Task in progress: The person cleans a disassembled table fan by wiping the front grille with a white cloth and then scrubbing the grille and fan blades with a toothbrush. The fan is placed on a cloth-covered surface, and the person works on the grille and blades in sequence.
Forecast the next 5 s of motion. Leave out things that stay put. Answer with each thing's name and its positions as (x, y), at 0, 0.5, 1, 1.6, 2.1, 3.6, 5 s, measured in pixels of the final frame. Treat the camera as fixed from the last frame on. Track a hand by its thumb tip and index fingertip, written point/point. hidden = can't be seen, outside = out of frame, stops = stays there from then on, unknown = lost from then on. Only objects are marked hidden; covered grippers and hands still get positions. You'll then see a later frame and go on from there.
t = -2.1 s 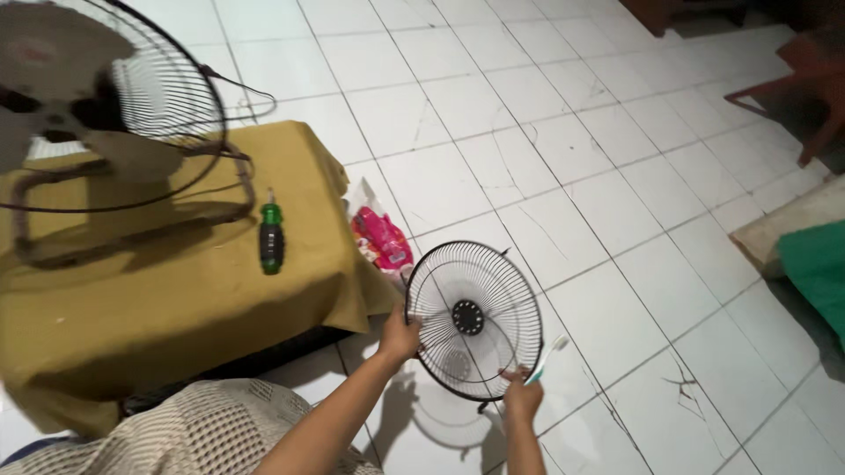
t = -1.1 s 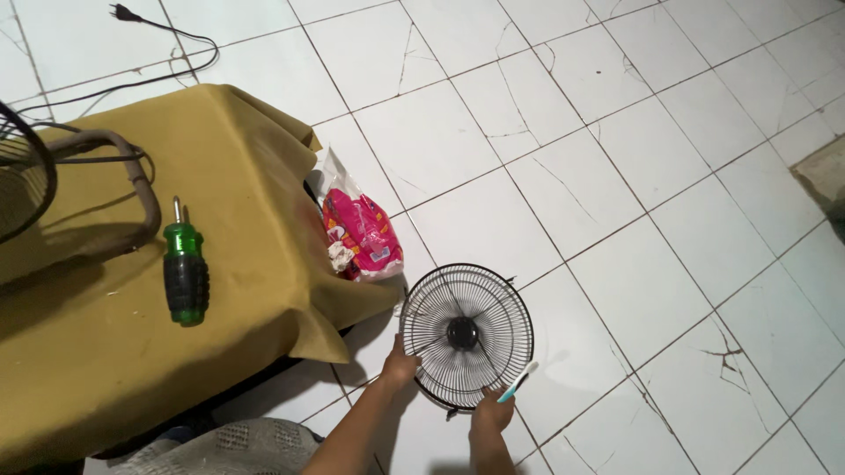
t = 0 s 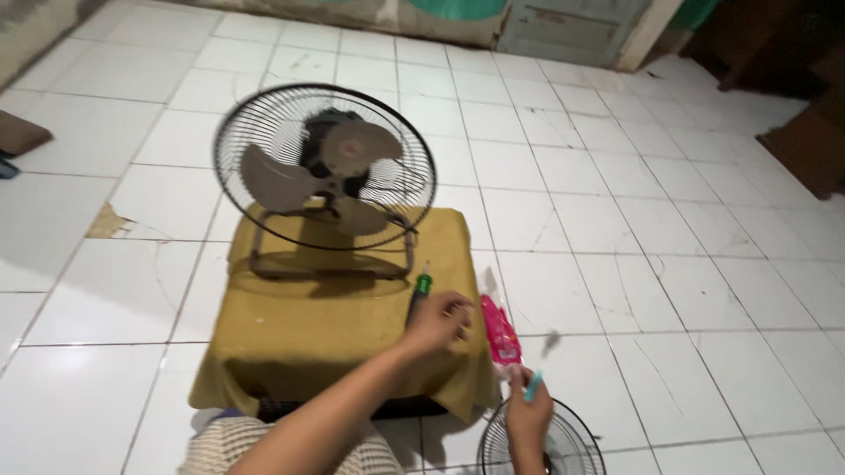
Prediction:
teal and white toothbrush: (539, 372) (490, 304) (530, 296) (500, 276) (500, 283) (442, 237) (422, 254)
table fan with grey blades: (327, 182) (327, 182) (425, 215) (435, 212) (437, 209) (427, 208) (423, 216)
green and black screwdriver: (420, 293) (486, 318) (515, 305) (501, 297) stops
left hand: (466, 310)/(471, 307) (366, 280)/(362, 275) (342, 278)/(332, 260) (342, 273)/(335, 261) (341, 281)/(337, 276) (367, 211)/(363, 219) (366, 223)/(367, 223)
right hand: (516, 368)/(516, 370) (475, 321)/(498, 314) (505, 304)/(528, 304) (478, 295)/(486, 304) (484, 300)/(493, 308) (465, 278)/(459, 243) (457, 285)/(442, 259)

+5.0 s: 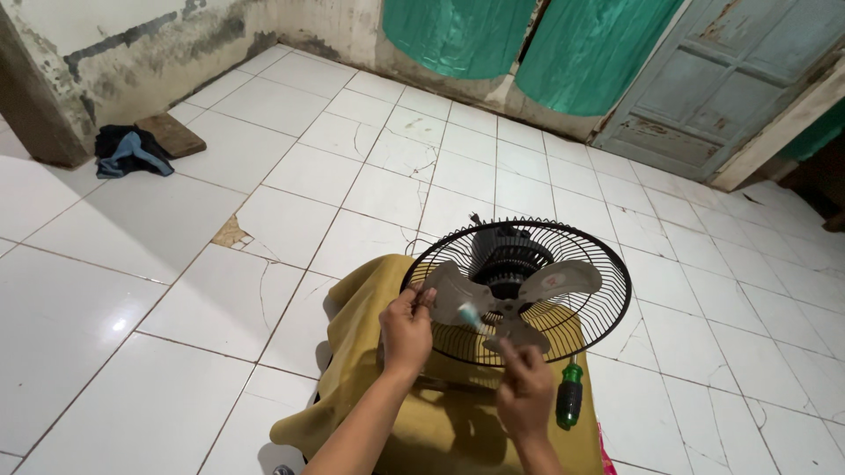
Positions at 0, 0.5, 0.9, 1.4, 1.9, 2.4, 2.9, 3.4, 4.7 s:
teal and white toothbrush: (483, 327) (484, 306) (448, 312) (505, 319) (492, 331) (506, 306) (472, 300) (498, 264) (514, 323)
left hand: (430, 291)/(429, 289) (431, 292)/(433, 291) (420, 291)/(425, 297) (433, 287)/(423, 285) (442, 302)/(418, 305) (452, 284)/(456, 288) (446, 284)/(453, 291) (446, 283)/(449, 290) (449, 281)/(446, 287)
right hand: (519, 366)/(507, 336) (509, 356)/(493, 326) (494, 348)/(473, 313) (517, 365)/(512, 331) (528, 369)/(518, 337) (531, 351)/(519, 317) (515, 324)/(502, 299) (515, 312)/(504, 279) (508, 353)/(518, 323)

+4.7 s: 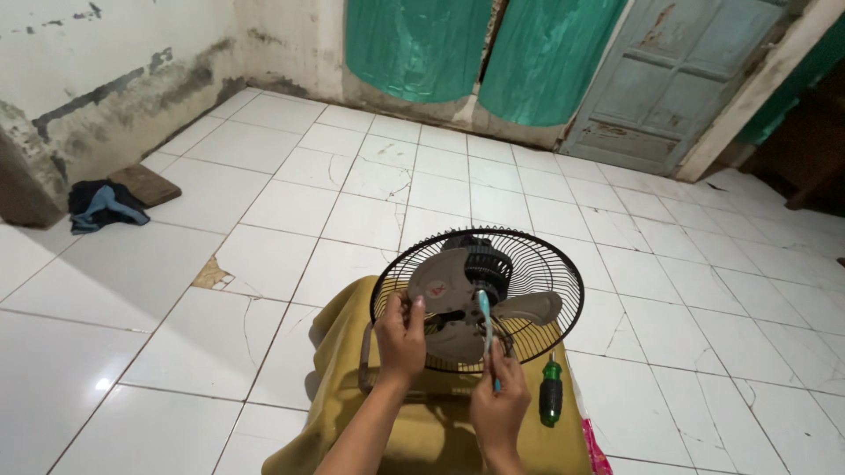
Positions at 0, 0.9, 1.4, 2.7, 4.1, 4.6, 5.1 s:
teal and white toothbrush: (488, 330) (483, 337) (488, 326) (486, 290) (470, 289) (468, 320) (465, 305)
left hand: (419, 296)/(418, 302) (434, 313)/(443, 271) (453, 318)/(454, 297) (460, 300)/(439, 278) (434, 288)/(440, 292) (431, 286)/(434, 297) (435, 287)/(432, 298)
right hand: (486, 360)/(493, 329) (501, 385)/(499, 344) (518, 364)/(512, 335) (515, 320)/(504, 292) (510, 324)/(493, 293) (484, 358)/(478, 324) (478, 352)/(477, 315)

